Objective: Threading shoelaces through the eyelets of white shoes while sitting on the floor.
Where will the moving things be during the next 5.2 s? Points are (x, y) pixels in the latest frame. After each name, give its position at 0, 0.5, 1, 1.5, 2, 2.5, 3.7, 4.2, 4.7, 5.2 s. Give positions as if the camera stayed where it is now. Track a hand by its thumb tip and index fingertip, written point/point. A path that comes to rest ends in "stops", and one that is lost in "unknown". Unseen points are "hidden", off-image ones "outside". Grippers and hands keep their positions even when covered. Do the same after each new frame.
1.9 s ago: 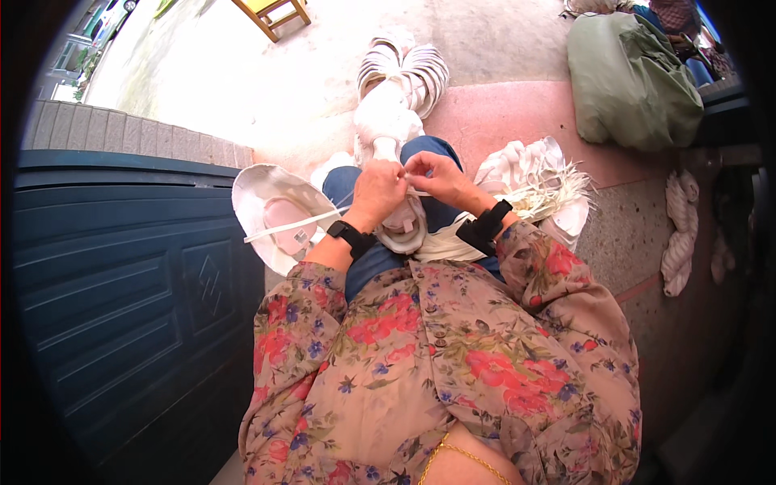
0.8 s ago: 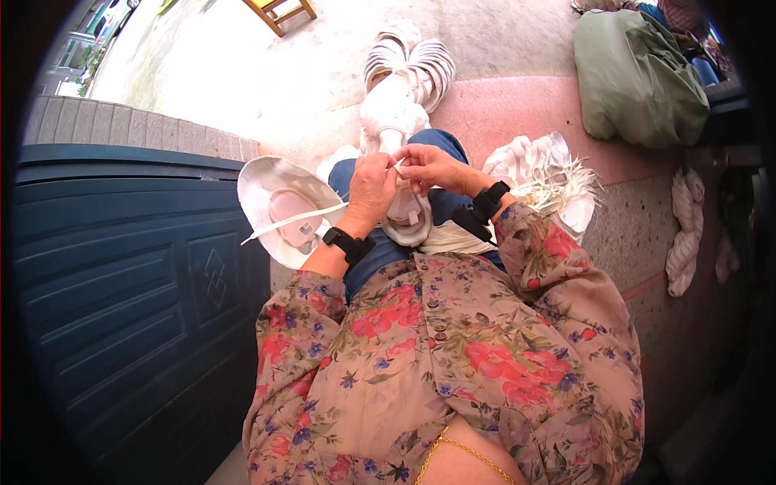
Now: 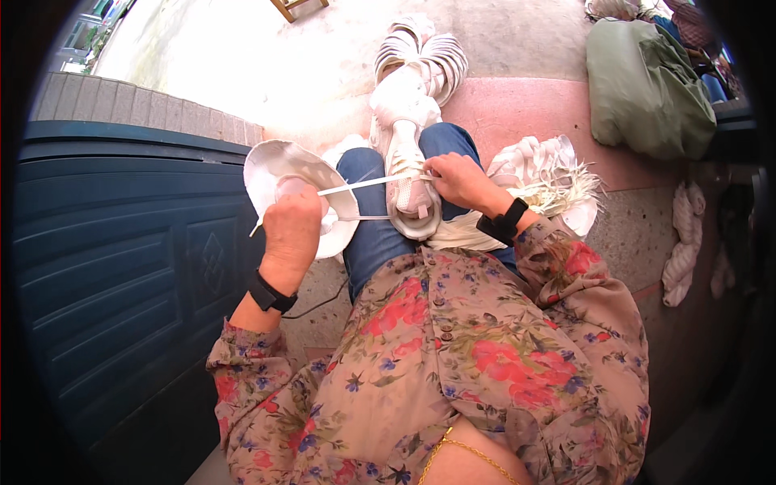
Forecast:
white shoelace: (370, 183) (381, 181) (425, 174) (410, 180) (407, 179) (409, 178) (408, 179) (420, 169) (410, 170) (416, 172)
left hand: (309, 201)/(308, 200) (307, 172)/(318, 166) (392, 186)/(392, 175) (232, 122)/(241, 111) (389, 201)/(389, 204) (380, 190)/(378, 191) (391, 197)/(385, 190) (386, 179)/(390, 169) (385, 184)/(385, 181) (384, 181)/(382, 182)
right hand: (438, 173)/(427, 164) (458, 122)/(443, 116) (463, 170)/(462, 162) (558, 114)/(553, 120) (492, 160)/(484, 164) (438, 186)/(441, 191) (438, 189)/(441, 187) (440, 184)/(432, 178) (438, 149)/(436, 147) (410, 198)/(412, 203)

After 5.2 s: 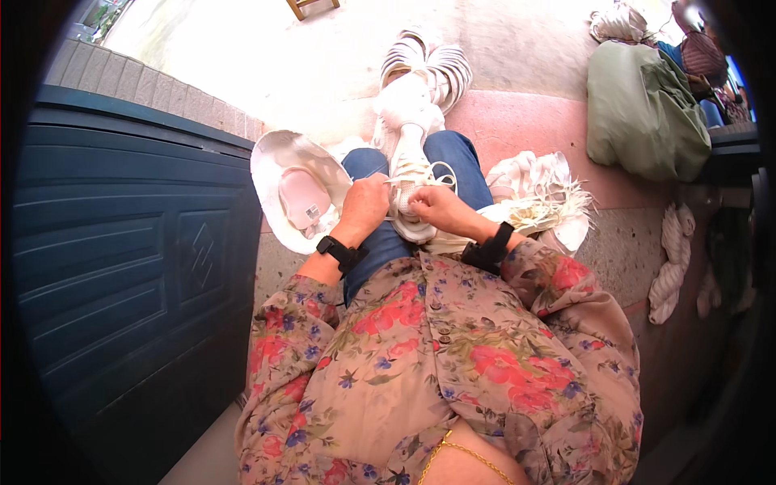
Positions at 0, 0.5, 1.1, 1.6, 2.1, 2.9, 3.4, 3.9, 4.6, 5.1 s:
white shoelace: (421, 176) (421, 171) (516, 189) (477, 103) (402, 187) (367, 171) (408, 182) (412, 183) (410, 179) (419, 176)
left hand: (388, 181)/(386, 183) (380, 176)/(380, 175) (391, 177)/(387, 172) (428, 169)/(436, 166) (333, 158)/(336, 157) (281, 121)/(284, 104) (386, 203)/(387, 200) (392, 197)/(391, 198) (399, 203)/(397, 201) (415, 169)/(412, 170)
right hand: (413, 200)/(415, 205) (403, 196)/(405, 195) (632, 222)/(614, 217) (552, 58)/(527, 60) (463, 189)/(455, 191) (441, 198)/(441, 198) (439, 197)/(450, 196) (444, 198)/(441, 193) (444, 200)/(443, 201) (428, 168)/(428, 165)

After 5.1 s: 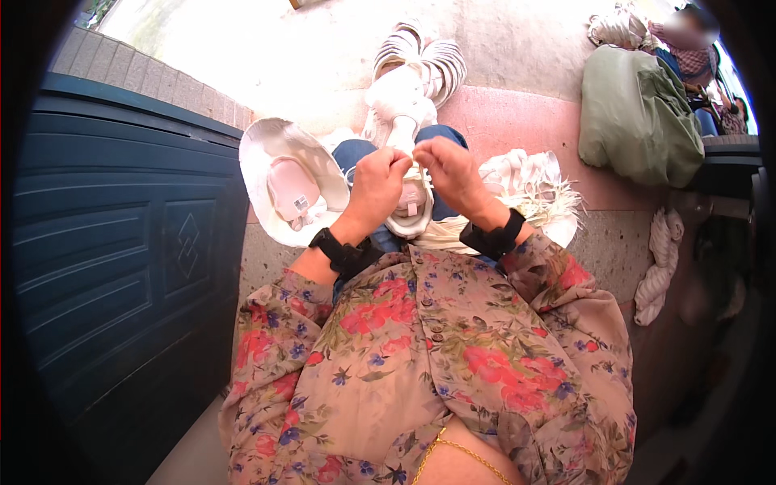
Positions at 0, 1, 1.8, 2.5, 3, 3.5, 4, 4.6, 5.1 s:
white shoe upper: (292, 183) (303, 194) (408, 176) (395, 180) (413, 172) (408, 175) (424, 183) (421, 177) (421, 177)
white shoelace: hidden hidden hidden hidden hidden hidden hidden (463, 215) (424, 173)
left hand: (406, 163)/(403, 164) (288, 224)/(299, 215) (337, 213)/(319, 231) (373, 218)/(375, 204) (396, 226)/(401, 216) (383, 194)/(367, 196) (393, 198)/(389, 194) (452, 220)/(450, 206) (369, 174)/(369, 185)
right hand: (420, 162)/(420, 160) (309, 225)/(326, 213) (454, 168)/(434, 163) (424, 202)/(399, 221) (431, 185)/(442, 164) (421, 193)/(424, 181) (484, 199)/(479, 192) (469, 215)/(469, 213) (476, 168)/(476, 176)

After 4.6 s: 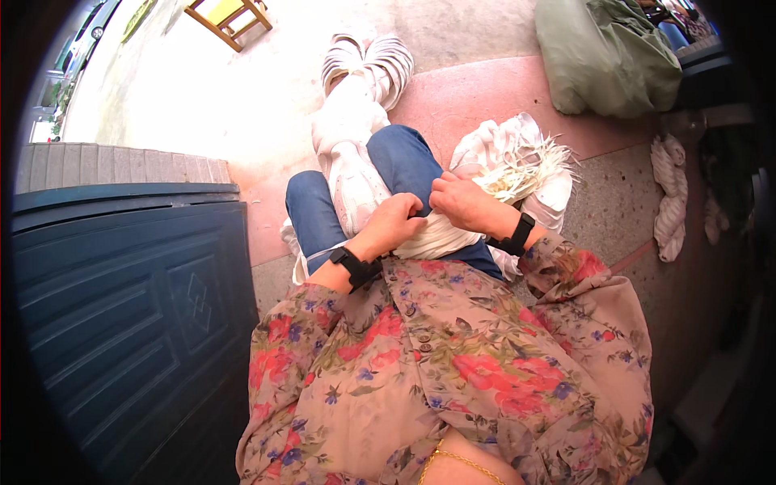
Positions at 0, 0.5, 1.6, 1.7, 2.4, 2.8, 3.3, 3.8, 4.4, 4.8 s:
white shoe upper: (358, 188) (358, 188) (362, 205) stops
white shoelace: (433, 211) (370, 186) (358, 179) (358, 179) (361, 174) (361, 175) (360, 173) (358, 173) (357, 173) (343, 178)
left hand: (422, 220)/(417, 206) (317, 205)/(323, 214) (354, 181)/(345, 177) (354, 181)/(345, 177) (354, 176)/(349, 175) (353, 176)/(347, 175) (354, 176)/(347, 176) (353, 177)/(345, 176) (348, 177)/(343, 176) (151, 290)/(154, 288)
right hand: (438, 210)/(438, 208) (424, 163)/(427, 171) (372, 173)/(382, 177) (374, 175)/(385, 178) (373, 173)/(375, 172) (369, 174)/(374, 172) (368, 174)/(371, 169) (365, 173)/(368, 174) (365, 174)/(360, 165) (509, 124)/(502, 123)

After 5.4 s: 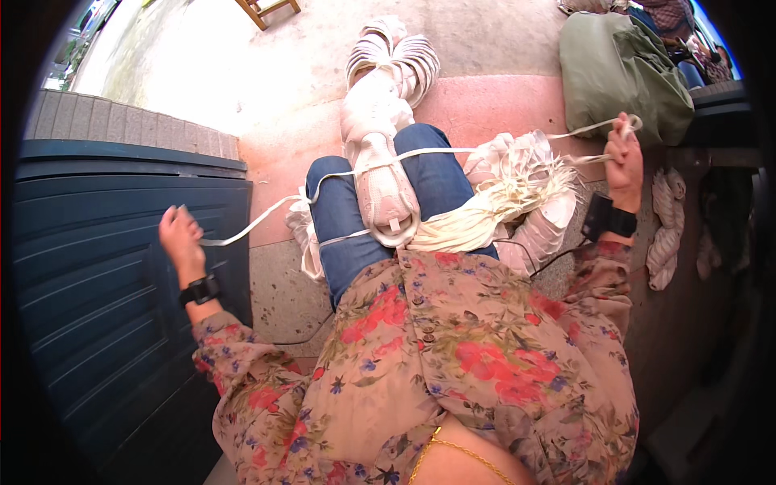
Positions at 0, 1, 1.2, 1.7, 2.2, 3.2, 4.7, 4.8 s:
white shoe upper: (386, 194) (394, 200) (393, 200) (392, 204) (386, 197) (389, 197) (393, 210) (390, 219)
white shoelace: (382, 162) (398, 160) (393, 160) (384, 165) (377, 168) (382, 166) (388, 157) (373, 165)
left hand: (182, 210)/(179, 212) (385, 166)/(390, 168) (384, 165)/(388, 166) (381, 166)/(384, 169) (357, 175)/(354, 178) (365, 171)/(360, 172) (385, 187)/(380, 185) (375, 200)/(368, 200)
right hand: (630, 129)/(624, 113) (407, 172)/(407, 173) (405, 165)/(407, 165) (395, 169)/(396, 168) (398, 175)/(406, 167) (403, 170)/(399, 166) (393, 182)/(393, 174) (383, 202)/(385, 193)

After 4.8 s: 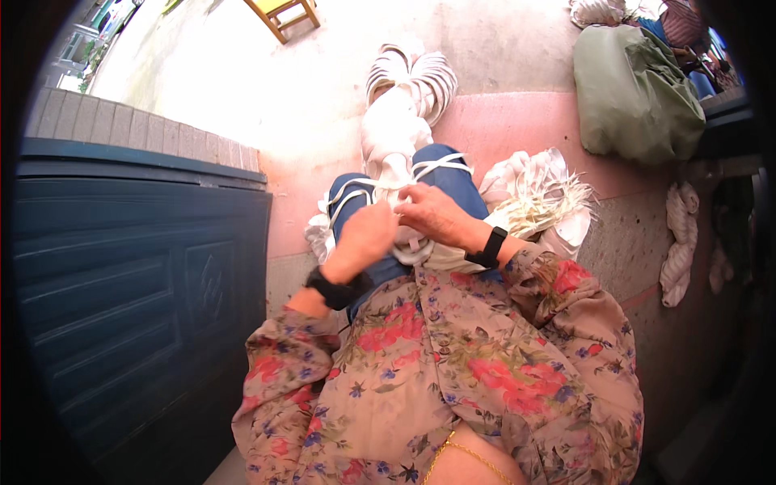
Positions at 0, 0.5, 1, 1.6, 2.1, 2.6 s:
white shoe upper: (409, 238) (407, 230) (410, 214) (404, 234) (403, 193) (403, 193)
white shoelace: (394, 184) (410, 177) (411, 182) (415, 170) (409, 183) (404, 182)
left hand: (395, 218)/(388, 218) (388, 200)/(382, 193) (396, 209)/(395, 190) (384, 199)/(383, 192) (440, 221)/(438, 217) (406, 199)/(406, 199)
right hand: (402, 221)/(405, 212) (398, 200)/(404, 201) (422, 225)/(423, 224) (395, 202)/(397, 200) (441, 182)/(434, 192) (407, 192)/(398, 192)

